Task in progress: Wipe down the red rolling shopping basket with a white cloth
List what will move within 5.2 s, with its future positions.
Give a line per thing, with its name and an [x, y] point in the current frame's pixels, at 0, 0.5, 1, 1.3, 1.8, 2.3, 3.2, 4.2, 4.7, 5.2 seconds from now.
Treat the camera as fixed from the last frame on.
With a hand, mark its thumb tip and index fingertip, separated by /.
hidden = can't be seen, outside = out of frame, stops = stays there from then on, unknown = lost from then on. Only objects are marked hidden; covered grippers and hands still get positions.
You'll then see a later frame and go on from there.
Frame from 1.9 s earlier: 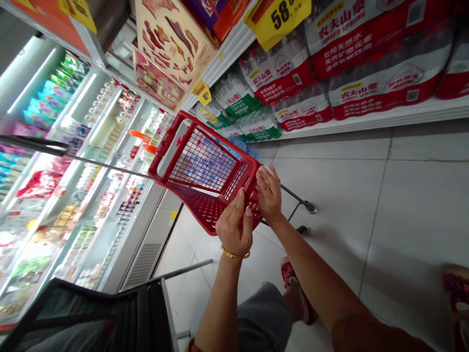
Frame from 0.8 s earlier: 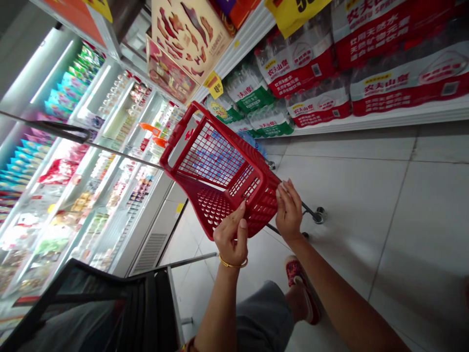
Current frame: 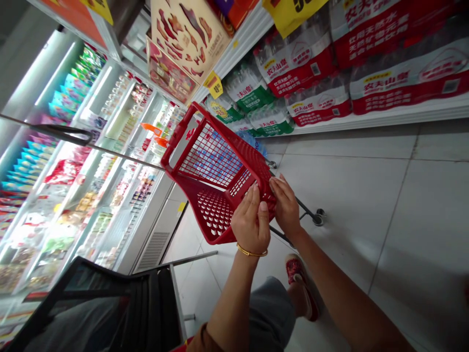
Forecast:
red rolling shopping basket: [220, 176] [218, 177] [207, 185] [204, 190] [205, 195] [208, 182] [233, 163] [250, 154] stops
white cloth: [273, 182] [280, 191] [263, 203] [256, 199] [243, 203] [238, 220] [248, 220] [279, 221] [269, 223] [253, 212]
left hand: [263, 205]/[261, 185] [258, 210]/[258, 192] [256, 227]/[259, 209] [254, 239]/[259, 222] [244, 262]/[250, 247] [227, 275]/[235, 260] [235, 267]/[236, 224] [241, 253]/[238, 219] [246, 256]/[239, 219] [245, 258]/[240, 220]
right hand: [274, 194]/[272, 180] [283, 199]/[278, 186] [266, 215]/[260, 200] [260, 207]/[248, 198] [246, 209]/[235, 202] [239, 227]/[230, 215] [248, 234]/[241, 222] [278, 232]/[275, 217] [267, 229]/[264, 214] [251, 229]/[244, 215]

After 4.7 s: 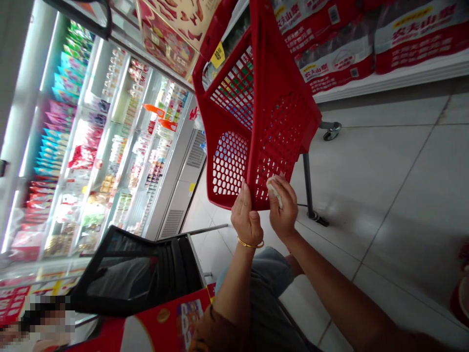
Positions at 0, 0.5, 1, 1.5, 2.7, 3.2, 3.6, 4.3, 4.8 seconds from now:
white cloth: [274, 189] [259, 180] [280, 187] [286, 189] [271, 176] [280, 180] [289, 182] [255, 166] [267, 171]
right hand: [272, 195]/[270, 180] [257, 195]/[251, 182] [279, 200]/[274, 188] [286, 200]/[285, 186] [269, 190]/[263, 176] [279, 194]/[275, 180] [288, 195]/[285, 181] [258, 177]/[250, 163] [266, 183]/[262, 171]

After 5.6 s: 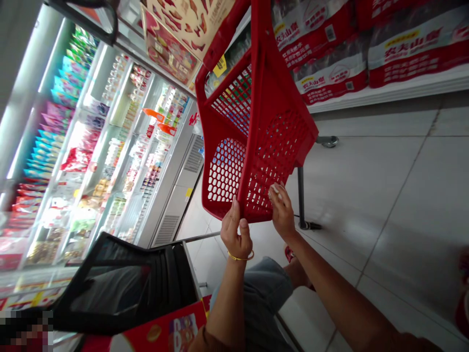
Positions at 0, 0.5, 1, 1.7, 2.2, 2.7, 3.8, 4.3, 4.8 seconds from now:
red rolling shopping basket: [254, 127] [255, 125] [258, 122] [259, 120] [261, 119] [262, 119] [260, 121] [257, 127] [255, 127]
white cloth: [276, 190] [271, 190] [249, 177] [251, 166] [258, 146] [252, 180] [255, 148] [245, 166] [241, 175]
left hand: [242, 221]/[237, 202] [244, 194]/[231, 171] [240, 195]/[238, 172] [251, 198]/[243, 169] [251, 202]/[244, 171] [244, 206]/[239, 172] [245, 192]/[241, 173] [228, 195]/[230, 178] [233, 193]/[233, 173]
right hand: [274, 201]/[271, 190] [270, 200]/[268, 187] [241, 196]/[240, 179] [252, 175]/[242, 163] [250, 154]/[251, 133] [251, 189]/[249, 174] [253, 153]/[248, 140] [245, 173]/[238, 160] [242, 185]/[237, 172]

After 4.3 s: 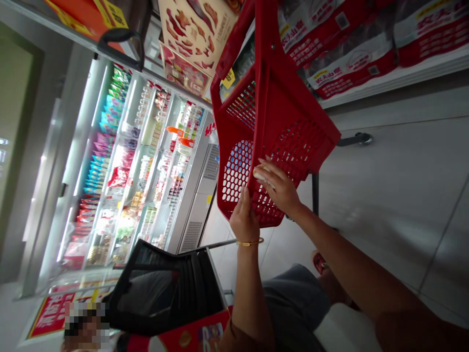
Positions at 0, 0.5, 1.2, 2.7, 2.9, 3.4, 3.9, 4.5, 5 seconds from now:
red rolling shopping basket: [270, 132] [268, 133] [267, 136] [271, 133] [269, 133] [263, 139] [255, 150] [243, 163] [234, 173]
white cloth: [260, 173] [257, 182] [272, 194] [258, 177] [264, 182] [278, 191] [251, 192] [245, 183] [243, 187]
left hand: [246, 203]/[246, 185] [250, 200]/[248, 180] [248, 205]/[248, 181] [249, 202]/[246, 182] [249, 202]/[245, 183] [246, 208]/[243, 185] [244, 215]/[242, 193] [240, 219]/[240, 201] [247, 208]/[242, 190]
right hand: [261, 180]/[252, 168] [258, 192]/[252, 180] [273, 202]/[264, 195] [255, 187]/[243, 180] [262, 191]/[253, 182] [276, 198]/[268, 191] [255, 199]/[241, 197] [254, 187]/[235, 187] [245, 194]/[234, 186]

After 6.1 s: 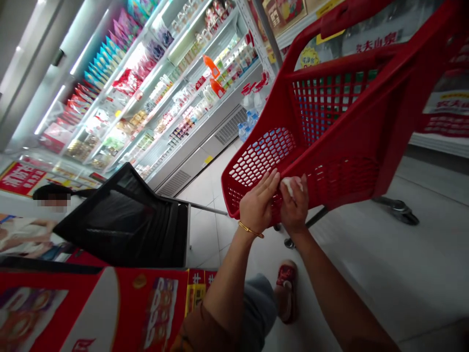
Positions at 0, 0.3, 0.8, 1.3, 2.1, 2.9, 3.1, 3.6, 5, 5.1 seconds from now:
red rolling shopping basket: [326, 142] [328, 141] [328, 139] [329, 141] [325, 140] [329, 139] [328, 139] [324, 140] [272, 152] [277, 151]
white cloth: [290, 185] [290, 194] [292, 208] [287, 180] [299, 198] [292, 181] [290, 177] [297, 186] [302, 185] [303, 185]
right hand: [283, 196]/[280, 187] [284, 206]/[277, 197] [292, 214]/[284, 207] [276, 189]/[273, 177] [293, 206]/[287, 198] [282, 190]/[282, 179] [283, 187]/[277, 176] [294, 195]/[286, 185] unknown

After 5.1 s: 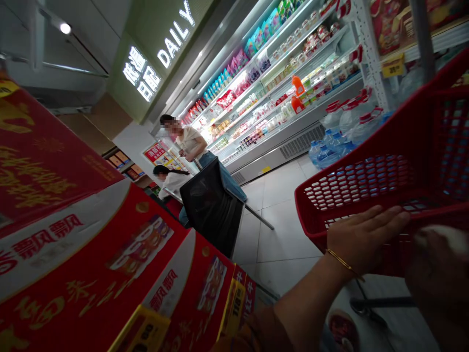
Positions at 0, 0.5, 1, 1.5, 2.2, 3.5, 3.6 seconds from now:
red rolling shopping basket: [407, 181] outside outside outside outside outside outside
white cloth: [443, 240] [429, 229] [434, 257] [435, 270] [427, 215] [418, 211] [418, 209]
left hand: [386, 234]/[401, 215] [369, 230]/[407, 214] [363, 228]/[406, 212] [362, 227]/[405, 211] [362, 229]/[404, 213] [389, 228]/[404, 200] [382, 227]/[402, 200]
right hand: [400, 241]/[420, 232] [414, 242]/[402, 222] [430, 269]/[409, 243] [420, 273]/[411, 255] [416, 228]/[406, 209] [401, 224]/[396, 202] [405, 222]/[392, 200]

